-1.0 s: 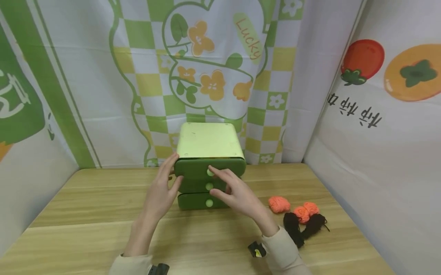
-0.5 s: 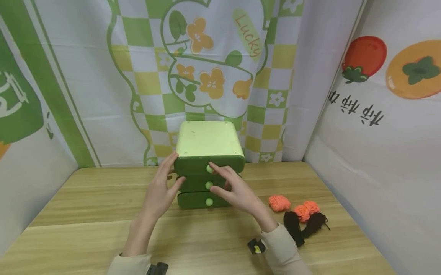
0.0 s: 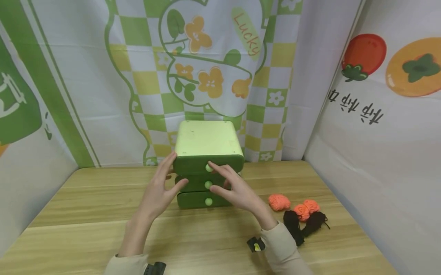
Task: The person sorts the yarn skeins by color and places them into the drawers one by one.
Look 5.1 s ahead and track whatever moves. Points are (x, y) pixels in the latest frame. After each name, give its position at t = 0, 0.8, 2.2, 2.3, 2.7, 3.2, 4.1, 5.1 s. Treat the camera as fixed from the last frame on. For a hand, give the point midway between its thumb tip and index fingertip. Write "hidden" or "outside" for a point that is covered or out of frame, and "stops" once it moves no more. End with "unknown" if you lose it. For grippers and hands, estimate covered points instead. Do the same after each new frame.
green middle drawer with round knob: (208, 183) (208, 183) (209, 183) (209, 183) (209, 185) (209, 189) (210, 197) (210, 201)
right hand: (204, 174) (205, 175) (201, 187) (201, 187) (201, 188) (203, 191) (205, 203) (206, 208)

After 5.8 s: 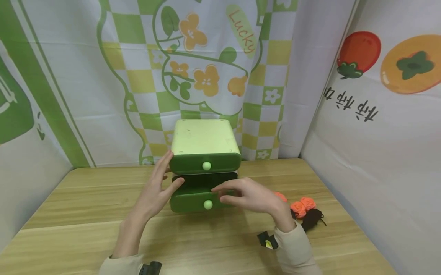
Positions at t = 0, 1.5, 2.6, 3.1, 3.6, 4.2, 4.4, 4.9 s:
right hand: (211, 194) (255, 173) (260, 183) (262, 187) (264, 191) (265, 195) stops

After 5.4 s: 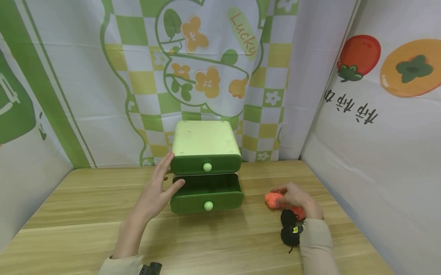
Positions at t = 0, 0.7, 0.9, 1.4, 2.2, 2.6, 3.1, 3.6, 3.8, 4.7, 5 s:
orange yarn skein: (275, 200) (274, 192) (272, 189) (266, 184) (252, 180) (242, 181) (233, 180) (223, 182) (220, 182) (210, 183) (206, 183)
right hand: (266, 196) (266, 187) (265, 184) (258, 180) (244, 178) (236, 179) (227, 178) (218, 181) (214, 180) (204, 182) (201, 183)

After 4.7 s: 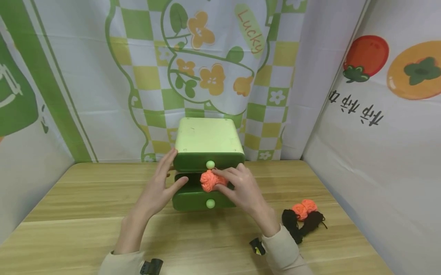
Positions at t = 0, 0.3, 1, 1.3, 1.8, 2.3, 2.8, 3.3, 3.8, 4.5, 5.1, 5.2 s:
right hand: (207, 180) (204, 181) (204, 181) (209, 179) (215, 178) (223, 175) (235, 173) (252, 171) (260, 170) (274, 173) (280, 179) (281, 181)

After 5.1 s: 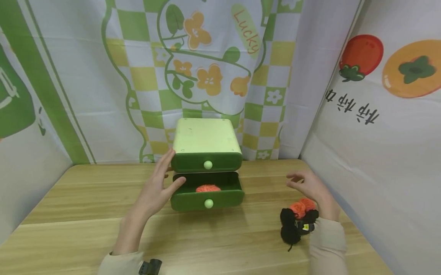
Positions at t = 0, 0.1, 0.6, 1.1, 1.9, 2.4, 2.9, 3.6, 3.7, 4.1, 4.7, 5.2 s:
orange yarn skein with pinched middle: (302, 207) (302, 207) (302, 207) (304, 207) (302, 207) (300, 199) (294, 190) (282, 182) (281, 182) (273, 179) (256, 174) (242, 174)
right hand: (278, 178) (279, 180) (288, 190) (290, 197) (291, 201) (290, 192) (283, 181) (272, 175) (270, 174) (262, 171) (247, 169) (234, 169)

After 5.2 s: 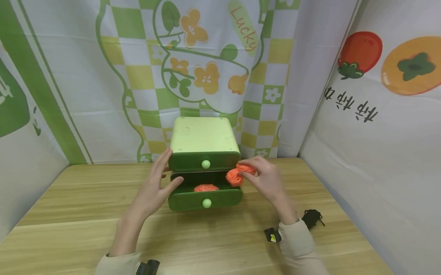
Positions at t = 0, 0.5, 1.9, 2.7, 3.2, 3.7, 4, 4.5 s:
orange yarn skein with pinched middle: (240, 174) (231, 177) (226, 182) (222, 183) stops
right hand: (232, 168) (223, 171) (218, 176) (221, 175) (215, 178) (207, 191) (205, 203) (202, 210)

